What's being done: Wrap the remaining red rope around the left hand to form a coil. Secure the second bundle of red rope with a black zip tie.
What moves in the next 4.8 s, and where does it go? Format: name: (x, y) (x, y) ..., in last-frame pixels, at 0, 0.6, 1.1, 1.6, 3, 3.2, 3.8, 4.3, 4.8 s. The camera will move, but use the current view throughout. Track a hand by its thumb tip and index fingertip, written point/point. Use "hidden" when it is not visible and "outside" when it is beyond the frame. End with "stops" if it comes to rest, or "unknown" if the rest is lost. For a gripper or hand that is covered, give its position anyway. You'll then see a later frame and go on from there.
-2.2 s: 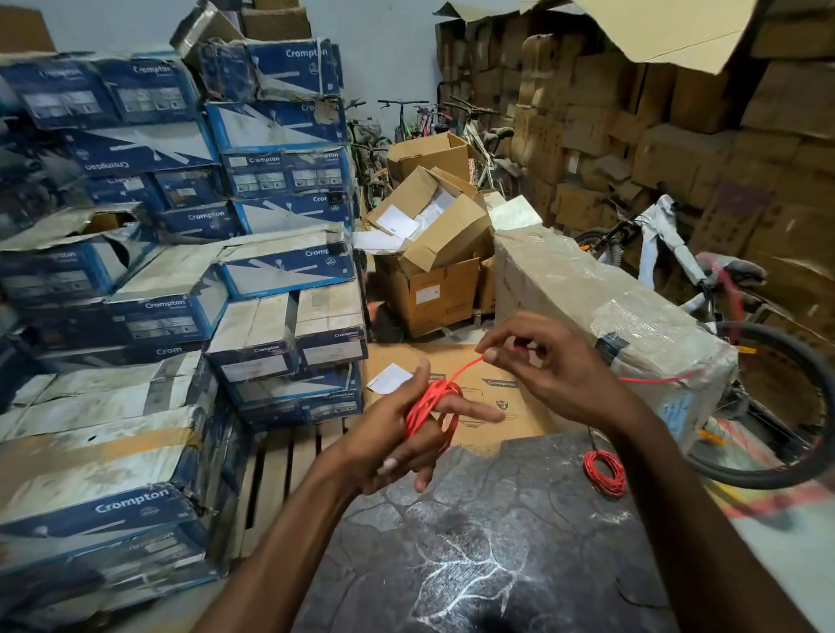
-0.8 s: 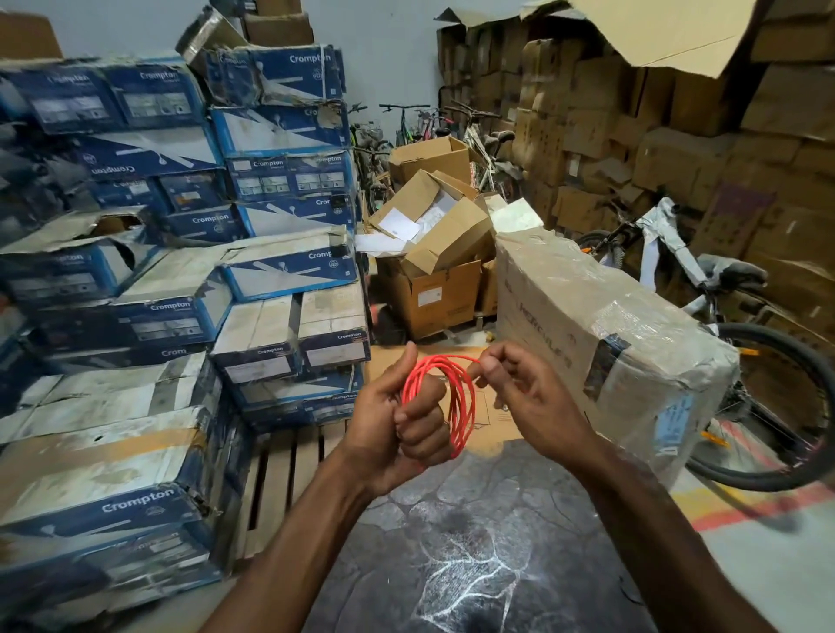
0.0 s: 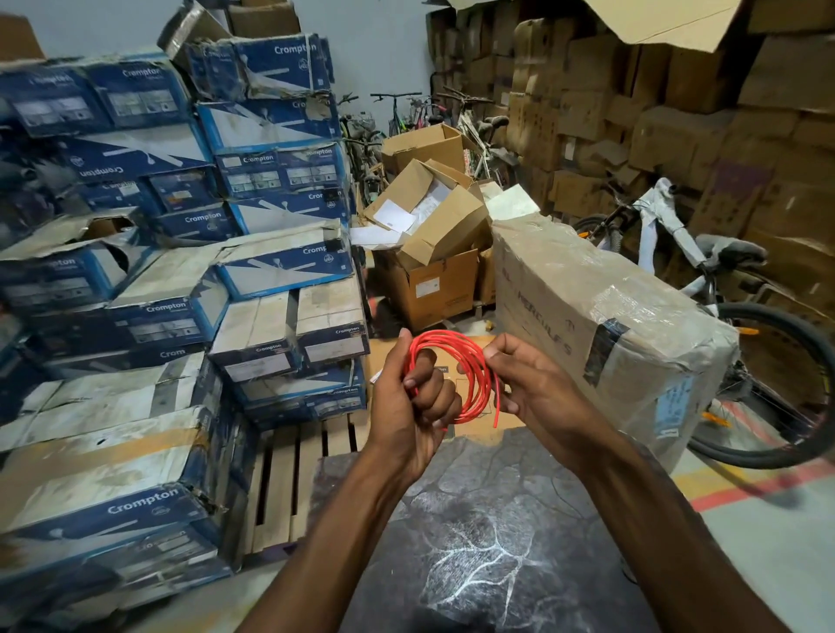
red rope coil: (451, 373) (484, 377) (497, 398) (584, 455) (600, 522) (597, 515) (598, 455) (585, 425) (607, 415)
black zip tie: (626, 574) (626, 574) hidden hidden (685, 575) (680, 547) (654, 446) (634, 420) (636, 418)
left hand: (410, 334)/(415, 387) (438, 343)/(462, 372) (468, 361)/(473, 382) (557, 420)/(559, 435) (572, 490)/(576, 502) (570, 480)/(571, 493) (566, 417)/(568, 433) (560, 382)/(560, 403) (583, 363)/(573, 391)
right hand: (485, 356)/(483, 367) (507, 360)/(516, 365) (520, 397)/(526, 395) (611, 457)/(621, 461) (688, 571)/(693, 590) (675, 547)/(679, 557) (644, 451)/(647, 453) (618, 434)/(617, 438) (648, 434)/(630, 436)

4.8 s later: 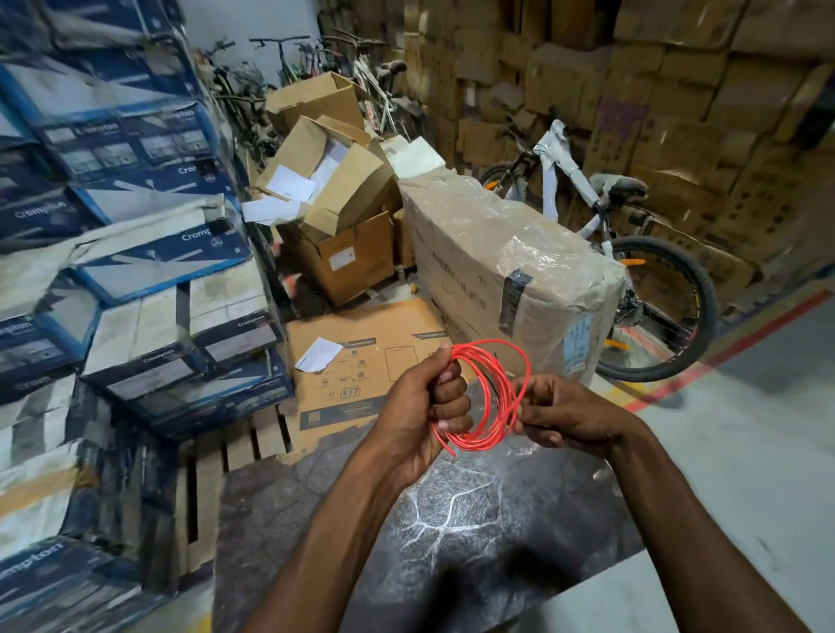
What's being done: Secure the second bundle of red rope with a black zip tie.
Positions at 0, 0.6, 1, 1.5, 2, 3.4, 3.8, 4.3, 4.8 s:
red rope coil: (479, 397) (496, 395) (512, 416) (506, 422) (499, 435) (465, 492) stops
black zip tie: (501, 397) (492, 400) (608, 446) (591, 447) (580, 450) (484, 433) (485, 428) stops
left hand: (451, 345)/(441, 378) (463, 338)/(464, 374) (482, 363)/(480, 385) (483, 397)/(484, 372) (493, 393)/(494, 395) (475, 422)/(479, 438) stops
right hand: (517, 410)/(506, 411) (515, 411)/(498, 410) (529, 404)/(515, 410) (518, 410)/(499, 415) (498, 417)/(494, 423) (503, 403)/(487, 386) (497, 411)/(481, 395) (497, 412)/(476, 395) (496, 410)/(474, 394)

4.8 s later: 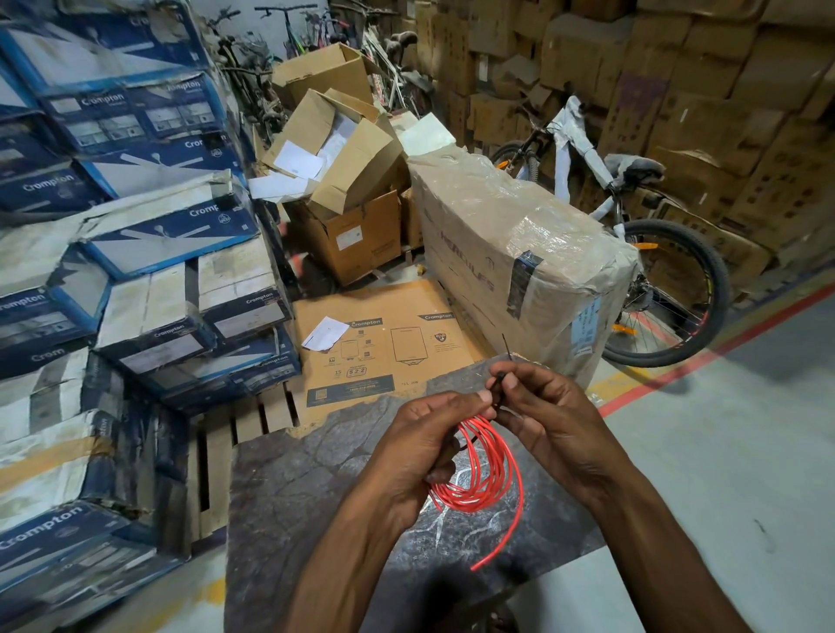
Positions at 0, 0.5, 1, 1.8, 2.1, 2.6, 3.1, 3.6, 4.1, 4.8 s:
red rope coil: (476, 469) (472, 464) (465, 463) (465, 457) (463, 454) (456, 453) (452, 452) (456, 469) (457, 470) (447, 461)
black zip tie: (496, 398) (490, 395) (489, 397) (491, 371) (490, 371) (480, 366) (472, 377) (475, 375) (473, 391) (459, 378)
left hand: (489, 397)/(490, 417) (483, 390)/(487, 411) (483, 391)/(484, 411) (488, 387)/(487, 415) (481, 383)/(485, 411) (472, 380)/(467, 412) (475, 396)/(461, 406) (468, 385)/(472, 426) (472, 403)/(477, 415) (448, 400)/(455, 409)
right hand: (510, 384)/(488, 368) (503, 384)/(481, 373) (494, 379)/(484, 380) (513, 338)/(513, 348) (504, 336)/(506, 346) (499, 333)/(500, 349) (496, 339)/(494, 352) (486, 361)/(482, 371) (475, 384)/(472, 392) (476, 347)/(472, 368)

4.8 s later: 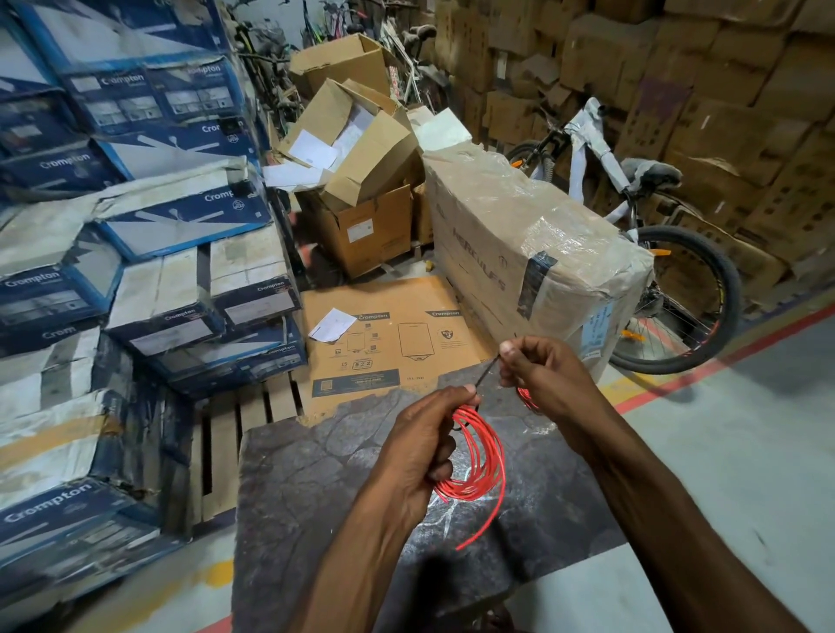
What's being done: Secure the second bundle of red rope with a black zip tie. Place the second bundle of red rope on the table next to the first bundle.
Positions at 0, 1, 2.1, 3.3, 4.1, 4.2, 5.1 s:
red rope coil: (471, 456) (460, 453) (462, 449) (469, 376) (486, 380) (485, 385) (492, 399)
black zip tie: (485, 373) (483, 353) (480, 350) (461, 336) (477, 346) (478, 353) (481, 362)
left hand: (474, 395)/(481, 404) (467, 399)/(452, 408) (477, 396)/(466, 406) (436, 349)/(446, 329) (463, 365)/(465, 358) (465, 372)/(467, 363) (479, 395)/(476, 391)
right hand: (502, 343)/(498, 364) (509, 297)/(500, 309) (485, 325)/(478, 326) (503, 354)/(492, 332) (500, 363)/(503, 345) (501, 375)/(499, 354) (510, 387)/(504, 384)

